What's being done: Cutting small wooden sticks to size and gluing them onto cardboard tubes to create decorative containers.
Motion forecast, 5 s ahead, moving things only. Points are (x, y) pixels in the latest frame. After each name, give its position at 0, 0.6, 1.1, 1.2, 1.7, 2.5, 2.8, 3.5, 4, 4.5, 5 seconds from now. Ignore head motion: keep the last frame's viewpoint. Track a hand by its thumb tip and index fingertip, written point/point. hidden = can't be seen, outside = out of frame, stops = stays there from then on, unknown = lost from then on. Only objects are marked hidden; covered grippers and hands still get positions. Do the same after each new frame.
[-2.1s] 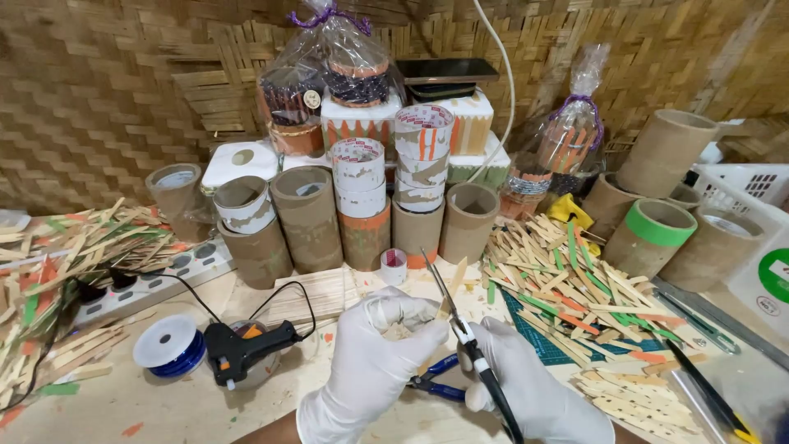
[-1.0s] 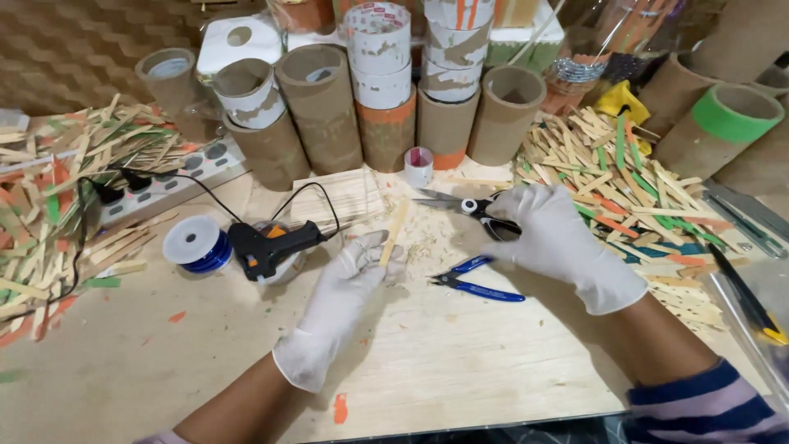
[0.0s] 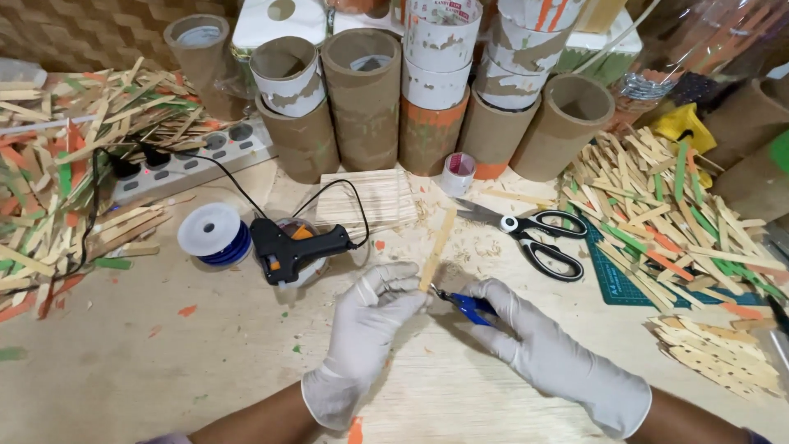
blue-handled flush cutters: (466, 305) (467, 311) (463, 315) (463, 316) (476, 316) (537, 248) (513, 271) (505, 280) (522, 259) (532, 255) (492, 293)
flat wooden craft stick: (438, 249) (437, 259) (430, 261) (430, 262) (432, 265) (452, 279) (481, 305) (457, 289) (473, 309) (453, 270) (419, 288)
left hand: (424, 296)/(416, 273) (430, 307)/(426, 289) (430, 312)/(425, 298) (431, 313)/(426, 298) (432, 314)/(428, 302) (435, 323)/(437, 299) (451, 340)/(458, 315) (450, 326)/(447, 317) (453, 330)/(457, 316) (433, 306)/(407, 252) (446, 315)/(445, 309)
right hand: (470, 326)/(455, 300) (472, 328)/(458, 312) (470, 331)/(451, 311) (471, 332)/(452, 307) (479, 328)/(467, 314) (530, 256)/(528, 235) (485, 304)/(489, 287) (475, 314)/(474, 287) (497, 293)/(493, 265) (501, 275)/(497, 255) (465, 325)/(467, 302)

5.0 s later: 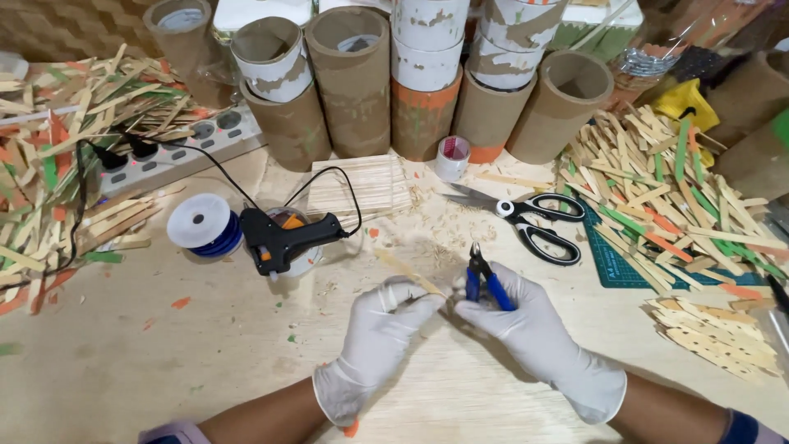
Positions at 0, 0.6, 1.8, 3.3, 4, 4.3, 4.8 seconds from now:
blue-handled flush cutters: (483, 279) (486, 296) (482, 308) (483, 287) (471, 299) stops
flat wooden craft stick: (412, 275) (428, 285) (427, 275) (455, 291) (421, 276) (426, 278) (429, 277)
left hand: (439, 301)/(439, 296) (452, 318)/(450, 311) (445, 305)/(448, 308) (457, 323)/(447, 317) (421, 290)/(421, 282) (423, 294)/(427, 287) (427, 297)/(426, 287)

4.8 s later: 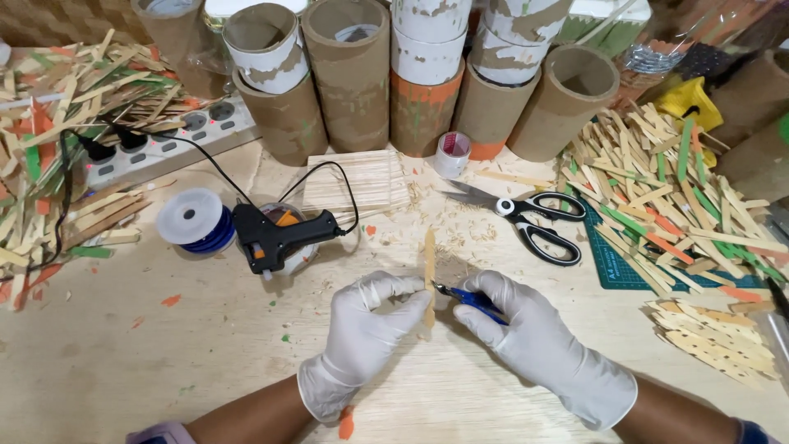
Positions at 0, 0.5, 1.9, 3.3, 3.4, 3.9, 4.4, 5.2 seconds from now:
blue-handled flush cutters: (471, 300) (473, 300) (486, 276) (471, 288) (470, 288) (467, 289) (470, 290) (475, 290)
flat wooden craft stick: (429, 276) (429, 278) (430, 285) (431, 296) (432, 297) (429, 299) (429, 300) (429, 326)
right hand: (461, 312)/(463, 301) (458, 307)/(445, 293) (477, 292)/(467, 255) (456, 301)/(462, 290) (455, 300)/(462, 294) (453, 296)/(465, 299) (456, 295)/(469, 305) (454, 298)/(482, 287)

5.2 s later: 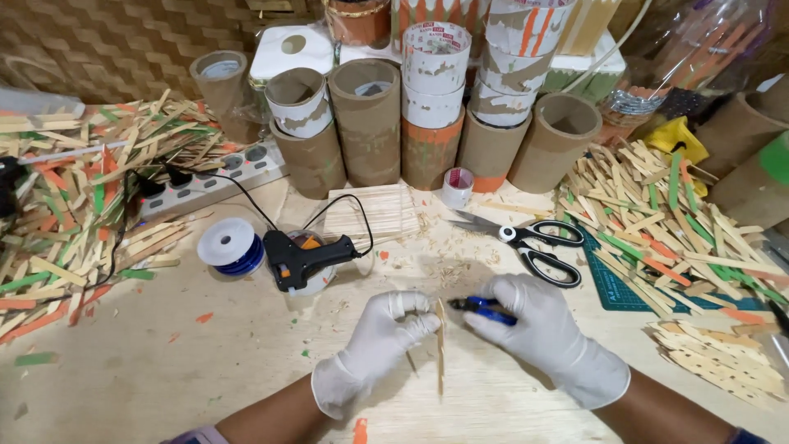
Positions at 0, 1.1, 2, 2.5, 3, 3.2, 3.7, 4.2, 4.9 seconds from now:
blue-handled flush cutters: (482, 307) (498, 284) stops
flat wooden craft stick: (440, 345) (428, 297) (433, 279) (469, 239) (652, 323) (718, 351) (733, 339) hidden hidden
left hand: (442, 322)/(443, 318) (413, 287)/(409, 285) (397, 271)/(402, 263) (387, 264)/(398, 267) (395, 274)/(407, 286) (398, 279)/(410, 290) (393, 280)/(407, 289) (404, 284)/(413, 294) (394, 266)/(406, 233)
right hand: (462, 314)/(487, 303) (459, 328)/(463, 329) (461, 312)/(462, 308) (481, 298)/(479, 290) (661, 339)/(665, 335) (750, 362)/(739, 358) outside (730, 356)/(734, 358) (549, 333)/(589, 312)

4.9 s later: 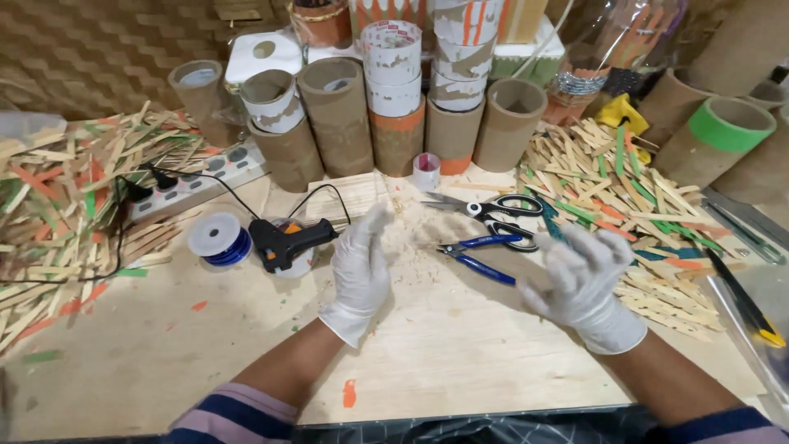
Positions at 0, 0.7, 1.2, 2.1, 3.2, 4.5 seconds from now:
left hand: (376, 236)/(383, 203) (434, 330)/(390, 229) (451, 347)/(473, 332) (463, 403)/(478, 398) (479, 319)/(473, 266) (470, 306)/(468, 260)
right hand: (515, 281)/(541, 252) (505, 314)/(563, 261) (540, 298)/(551, 305) (554, 389)/(585, 373) (661, 186)/(653, 190) (696, 206)/(703, 212)

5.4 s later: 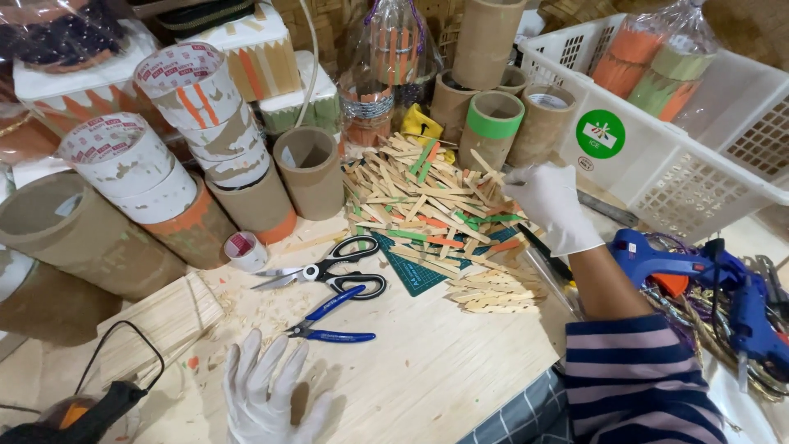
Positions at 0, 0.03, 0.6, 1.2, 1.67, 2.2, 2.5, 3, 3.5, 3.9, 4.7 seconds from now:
black and white scissors: (320, 273) (320, 273) (320, 273) (320, 273) (320, 273) (320, 273) (319, 273) (332, 269) (321, 275) (303, 379) (308, 388)
flat wooden craft stick: (489, 170) (489, 171) (476, 191) (337, 305) (271, 365) (247, 362) (248, 361) (254, 362) (250, 367) (258, 396) (273, 413)
left hand: (330, 390)/(301, 349) (330, 390)/(301, 349) (329, 389)/(302, 349) (283, 374)/(283, 355) (260, 369)/(274, 349) (253, 350)/(255, 345) (253, 350)/(255, 341) (261, 351)/(260, 344) (252, 356)/(249, 350) (262, 389)/(257, 373) (278, 398)/(269, 374)
right hand: (507, 185)/(505, 180) (507, 185)/(504, 179) (477, 193)/(471, 193) (360, 334)/(352, 327) (311, 374)/(303, 374) (326, 363)/(311, 303) (341, 311)/(341, 270) (363, 288)/(363, 260) (324, 318)/(331, 295) (322, 413)/(308, 407) (332, 430)/(327, 420)

